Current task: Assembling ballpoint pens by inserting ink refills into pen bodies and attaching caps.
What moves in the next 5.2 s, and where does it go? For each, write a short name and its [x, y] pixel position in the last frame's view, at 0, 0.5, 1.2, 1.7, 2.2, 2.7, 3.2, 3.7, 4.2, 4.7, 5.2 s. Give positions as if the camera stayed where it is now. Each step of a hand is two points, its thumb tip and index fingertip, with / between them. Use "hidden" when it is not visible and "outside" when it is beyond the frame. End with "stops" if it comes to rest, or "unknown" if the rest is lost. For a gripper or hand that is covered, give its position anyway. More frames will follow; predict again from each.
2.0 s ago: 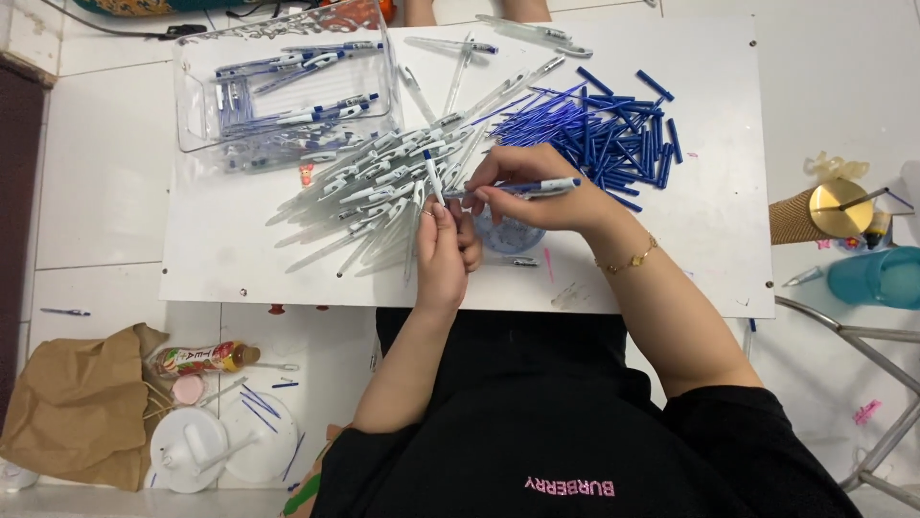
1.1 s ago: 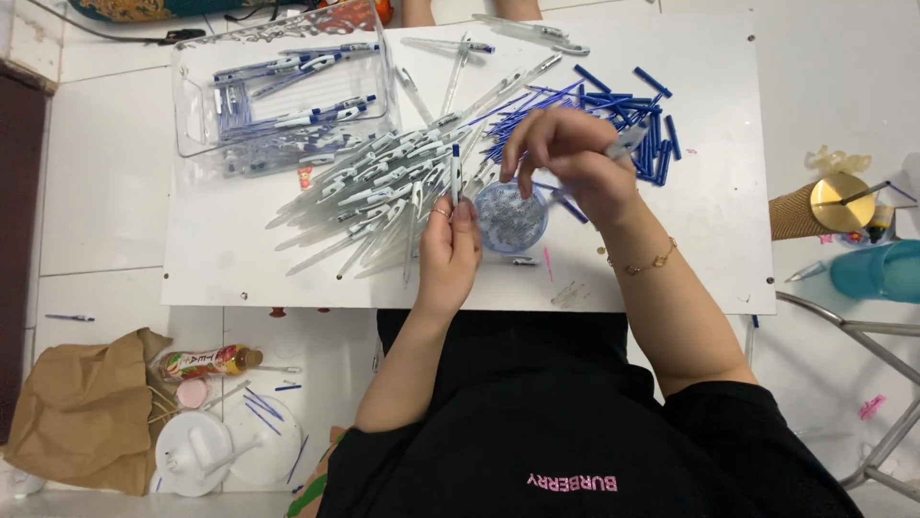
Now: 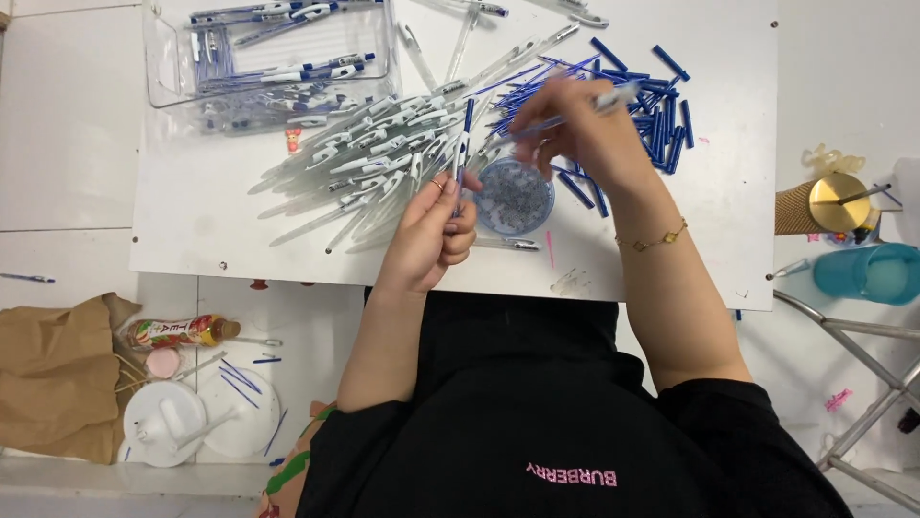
blue and white ballpoint pen: [578, 112] [534, 154] [548, 205] [549, 120] [598, 83] [555, 115] [574, 94] [531, 142] [532, 127] [551, 96] [569, 92]
clear pen body with white clip: [459, 180] [455, 183] [449, 180] [476, 187] [492, 213] [498, 200] [481, 196] [398, 168] hidden hidden hidden
dark blue pen cap: [469, 115] [462, 119] [455, 115] [489, 131] hidden hidden hidden hidden hidden hidden hidden
thin blue ink refill: hidden hidden hidden hidden [491, 227] [500, 196] [498, 158] [497, 118] [509, 97] hidden hidden
left hand: [455, 183]/[473, 188] [451, 184]/[468, 189] [447, 190]/[465, 200] [479, 201]/[493, 207] [489, 215]/[508, 213] [495, 200]/[511, 203] [480, 206]/[499, 205] [401, 184]/[419, 179] [341, 171]/[345, 148] [340, 173]/[353, 155] [318, 144]/[321, 120]
right hand: [549, 83]/[523, 128] [493, 160]/[491, 156] [501, 172]/[489, 164] [486, 125]/[484, 130] [581, 73]/[610, 111] [503, 128]/[504, 152] [532, 92]/[538, 98] [500, 159]/[500, 157] [493, 136]/[497, 133] [549, 99]/[557, 111] [559, 83]/[562, 97]

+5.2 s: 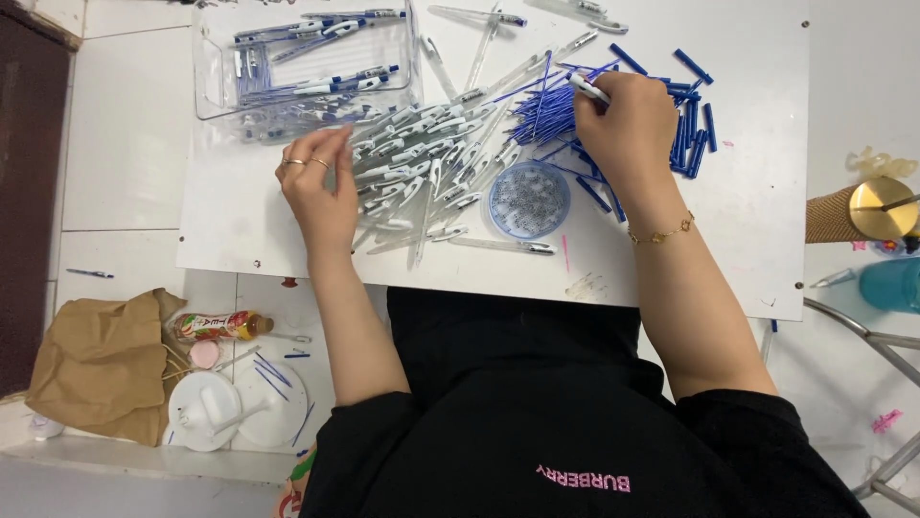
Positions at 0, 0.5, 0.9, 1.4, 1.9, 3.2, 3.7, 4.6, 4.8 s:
blue and white ballpoint pen: [595, 94] [593, 91] [592, 88] [592, 87] [612, 131] [531, 230] [611, 157] [576, 149] [600, 127]
clear pen body with white clip: hidden hidden hidden [323, 53] [427, 173] [464, 189] [496, 204] [500, 237] [494, 240]
dark blue pen cap: hidden hidden hidden [334, 48] [420, 113] [476, 149] [517, 163] [537, 172] [513, 165]
left hand: [348, 148]/[351, 126] [344, 188]/[336, 163] [285, 70]/[288, 37] [311, 68]/[308, 49] [419, 168]/[438, 125] [460, 204]/[459, 177] [501, 221]/[506, 197] [497, 214]/[527, 213] [489, 212]/[510, 212]
right hand: [585, 84]/[588, 99] [586, 88]/[588, 98] [578, 76]/[588, 95] [580, 73]/[591, 90] [618, 99]/[547, 141] [486, 219]/[500, 216] [555, 141]/[545, 132] [533, 134]/[554, 170] [612, 90]/[550, 123]

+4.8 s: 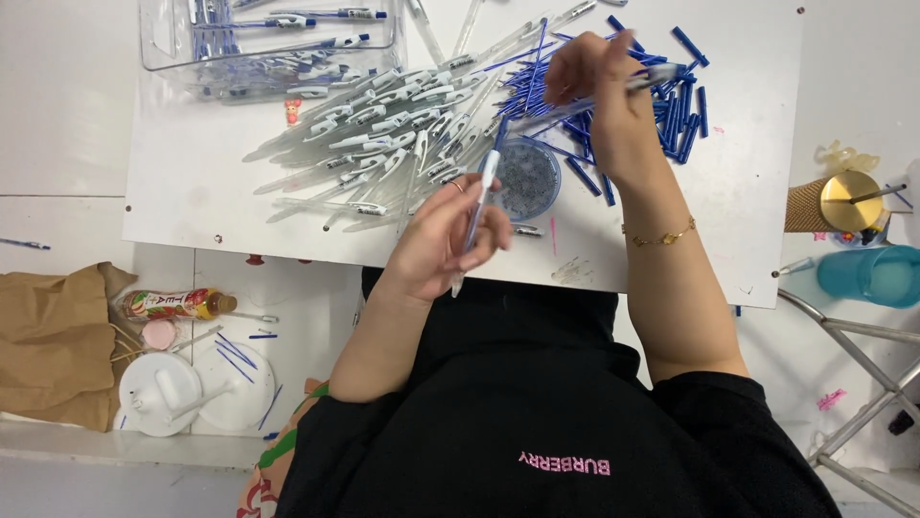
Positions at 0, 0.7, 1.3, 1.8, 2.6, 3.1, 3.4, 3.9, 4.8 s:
blue and white ballpoint pen: [597, 98] [536, 153] [514, 204] [548, 98] [558, 106] [555, 93] [540, 112] [583, 70] [577, 76]
clear pen body with white clip: [476, 216] [451, 197] [435, 169] [492, 217] [511, 223] [513, 224] [477, 166] [500, 195] hidden
dark blue pen cap: [500, 135] [447, 115] [427, 104] [511, 145] hidden hidden hidden hidden hidden
thin blue ink refill: [473, 226] [451, 199] hidden hidden [513, 211] [526, 72] [515, 85] [534, 66] hidden
left hand: [472, 186]/[494, 187] [436, 165]/[463, 170] [433, 166]/[454, 171] [492, 189]/[512, 198] [505, 194]/[525, 190] [510, 195]/[534, 195] [499, 172]/[502, 162] [513, 195]/[508, 189] [375, 118]/[378, 84]
right hand: [615, 56]/[541, 91] [487, 161]/[492, 157] [469, 178]/[480, 180] [507, 117]/[506, 128] [536, 114]/[565, 150] [523, 118]/[515, 133] [510, 132]/[549, 169] [551, 93]/[542, 108] [557, 63]/[581, 103]

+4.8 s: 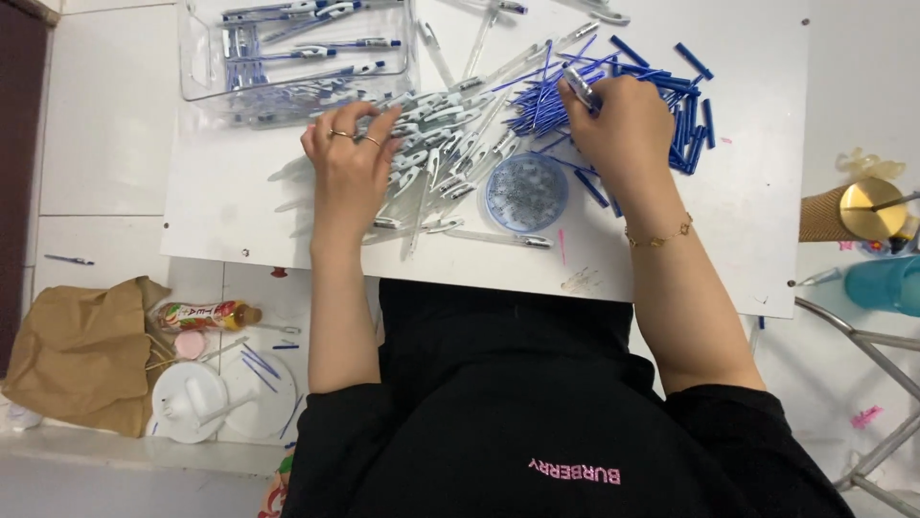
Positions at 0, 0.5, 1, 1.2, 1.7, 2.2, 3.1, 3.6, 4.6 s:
blue and white ballpoint pen: [585, 94] [586, 88] [634, 67] [587, 101] [557, 142] [538, 159] [585, 123] [590, 99] [538, 152]
clear pen body with white clip: hidden [339, 5] [391, 90] [418, 136] [452, 173] [451, 177] [500, 204] [507, 208] [464, 204]
dark blue pen cap: hidden hidden hidden [389, 76] [441, 105] [444, 110] [516, 146] [536, 139] [461, 128]
thin blue ink refill: hidden hidden hidden hidden [454, 180] [453, 185] [486, 205] [504, 215] [464, 205]
left hand: [395, 137]/[397, 107] [340, 29]/outside unknown
right hand: [565, 82]/[590, 118] [566, 76]/[590, 110] [625, 40]/[577, 44] [603, 61]/[542, 70] [524, 148]/[513, 125] [509, 162]/[497, 156] [542, 113]/[542, 141] [549, 83]/[571, 134] [494, 136]/[500, 157]

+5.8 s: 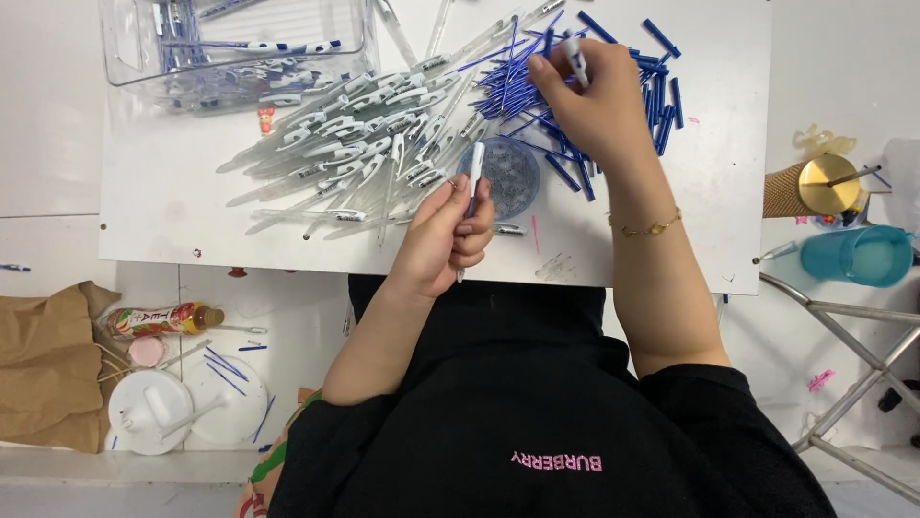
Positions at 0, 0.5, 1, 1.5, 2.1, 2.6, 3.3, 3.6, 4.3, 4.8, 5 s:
blue and white ballpoint pen: [579, 69] [589, 89] [505, 151] [538, 99] [566, 53] [589, 49] [570, 51] [575, 49] [636, 73] [551, 154] [519, 176]
clear pen body with white clip: [470, 206] [468, 206] [478, 227] [480, 235] [488, 227] [475, 220] hidden hidden hidden hidden hidden
thin blue ink refill: [470, 210] [468, 209] [478, 224] [494, 162] [517, 104] hidden hidden hidden hidden hidden hidden
left hand: [467, 181]/[487, 192] [465, 180]/[486, 191] [468, 201]/[486, 195] [474, 217]/[498, 212] [483, 211]/[500, 205] [466, 207]/[486, 200] [317, 50]/outside [299, 46]/outside unknown
right hand: [532, 59]/[539, 76] [560, 72]/[602, 108] [467, 131]/[487, 189] [494, 127]/[495, 144] [526, 39]/[523, 67] [559, 23]/[548, 45] [540, 50]/[537, 50] [543, 47]/[538, 65] [646, 8]/[576, 67] [507, 153]/[485, 144] [482, 184]/[478, 172]

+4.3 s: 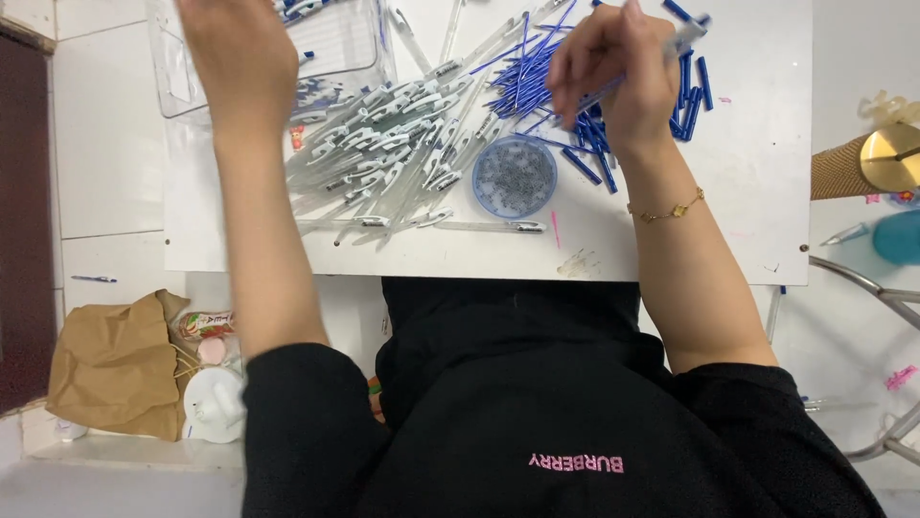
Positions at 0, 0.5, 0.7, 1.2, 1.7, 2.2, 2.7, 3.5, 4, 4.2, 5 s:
blue and white ballpoint pen: [632, 75] [547, 161] [517, 184] [507, 198] [610, 118] [607, 113] [564, 116] [511, 183] [567, 133] [539, 133] [522, 108]
clear pen body with white clip: hidden [424, 190] [430, 194] [423, 180] [473, 179] [511, 202] [452, 200] [442, 182] [474, 178] [482, 176] [499, 225]
dark blue pen cap: hidden [401, 124] [412, 126] [416, 127] [480, 129] [539, 155] [459, 127] [435, 121] [473, 118] [481, 116] hidden
right hand: [634, 11]/[573, 74] [504, 163]/[483, 155] [483, 193]/[478, 182] [473, 194]/[476, 201] [579, 104]/[552, 119] [530, 121]/[560, 144] [528, 106]/[507, 114] [467, 184]/[468, 174] [497, 114]/[474, 103] [478, 132]/[486, 133] [498, 108]/[507, 154]

